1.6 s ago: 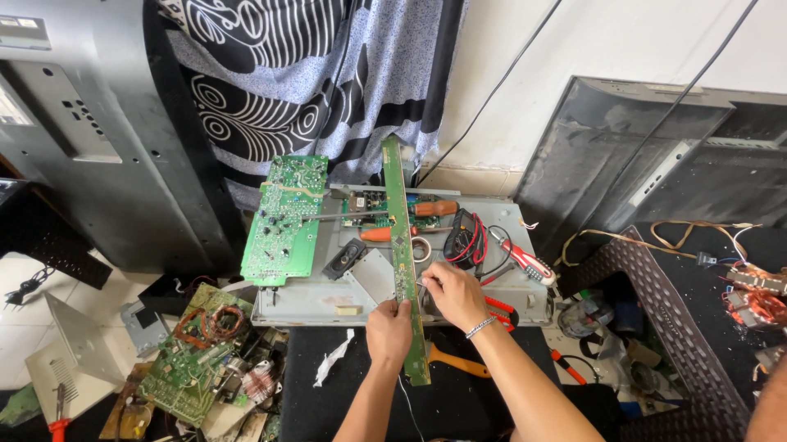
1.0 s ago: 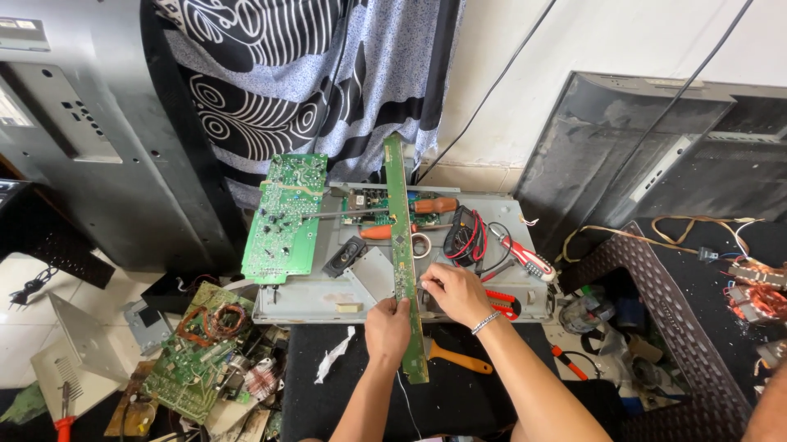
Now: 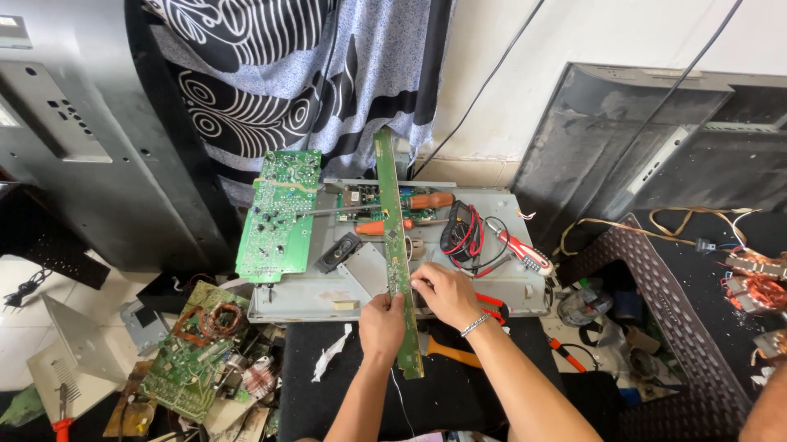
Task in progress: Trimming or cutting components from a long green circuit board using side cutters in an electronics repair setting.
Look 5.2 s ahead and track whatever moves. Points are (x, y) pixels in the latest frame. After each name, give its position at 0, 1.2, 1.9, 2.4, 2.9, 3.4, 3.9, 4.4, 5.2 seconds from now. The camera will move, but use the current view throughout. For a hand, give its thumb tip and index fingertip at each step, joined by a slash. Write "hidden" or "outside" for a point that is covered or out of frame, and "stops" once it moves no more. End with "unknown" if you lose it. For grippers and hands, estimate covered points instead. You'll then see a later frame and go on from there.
right hand: (416, 284)/(417, 283) (433, 286)/(434, 281) (422, 277)/(419, 269) (418, 278)/(419, 274) (417, 278)/(418, 275) (418, 282)/(418, 278) (417, 278)/(417, 276) (414, 286)/(415, 282) (418, 285)/(418, 280)

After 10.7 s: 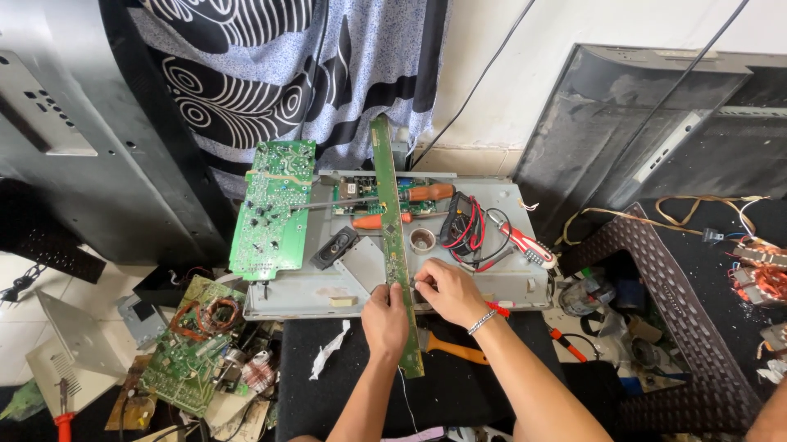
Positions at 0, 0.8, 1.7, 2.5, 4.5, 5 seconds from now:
left hand: (396, 286)/(401, 300) (396, 287)/(401, 302) (395, 286)/(402, 300) (416, 295)/(415, 295) unknown
right hand: (420, 286)/(422, 282) (421, 288)/(422, 285) (416, 290)/(417, 285) (421, 274)/(424, 258) (433, 259)/(433, 258) (432, 260)/(433, 259)

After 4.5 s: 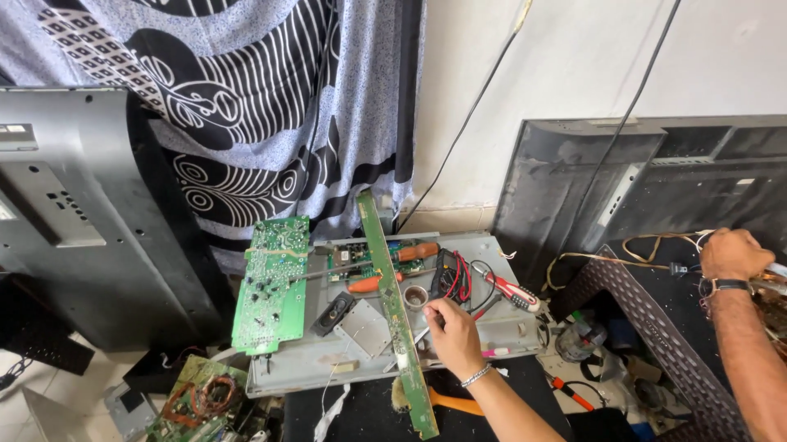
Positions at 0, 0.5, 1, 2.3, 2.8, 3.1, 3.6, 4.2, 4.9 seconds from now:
red-handled side cutters: hidden hidden hidden (447, 329) (458, 344) (441, 334) (437, 341) (433, 361) (429, 361)
right hand: (426, 314)/(426, 313) (426, 314)/(426, 313) (429, 317)/(428, 316) (427, 324)/(430, 325) (454, 309)/(442, 307) (437, 322)/(426, 326) (424, 342)/(421, 333) (426, 366)/(420, 355) (426, 368)/(420, 358)

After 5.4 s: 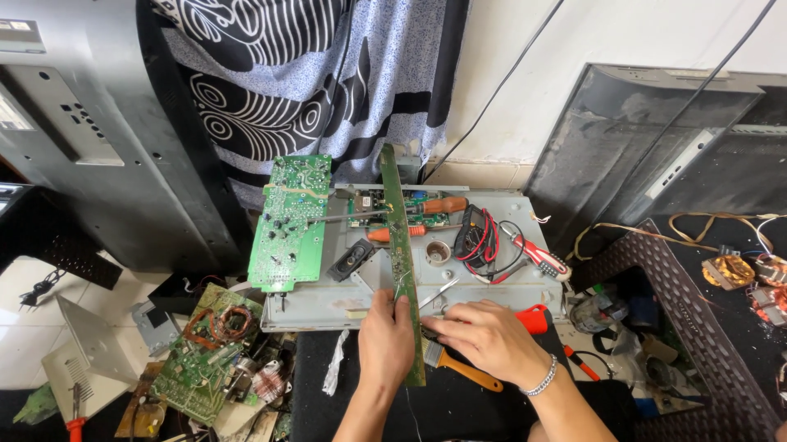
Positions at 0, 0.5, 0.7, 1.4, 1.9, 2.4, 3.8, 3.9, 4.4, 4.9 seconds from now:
red-handled side cutters: (440, 334) (433, 332) (432, 331) (438, 314) (457, 310) (452, 324) (444, 324) stops
right hand: (444, 340)/(427, 323) (443, 338)/(422, 325) (443, 336)/(421, 321) (439, 319)/(421, 297) (450, 313)/(446, 294) (439, 328)/(432, 317) (443, 325)/(435, 314) (443, 324)/(435, 313) (443, 324)/(435, 314) (445, 327)/(428, 310)

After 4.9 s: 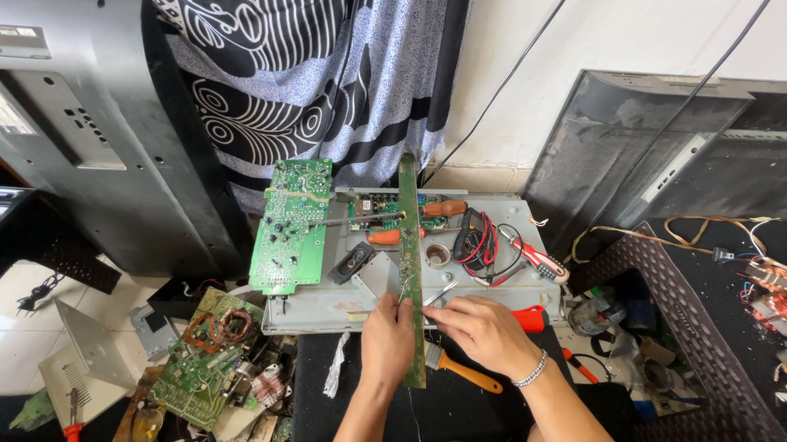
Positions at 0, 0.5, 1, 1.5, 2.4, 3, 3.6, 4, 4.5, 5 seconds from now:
red-handled side cutters: (440, 324) (434, 324) (431, 322) (436, 318) (433, 326) (456, 317) (452, 326) (446, 320) (453, 325) (446, 312)

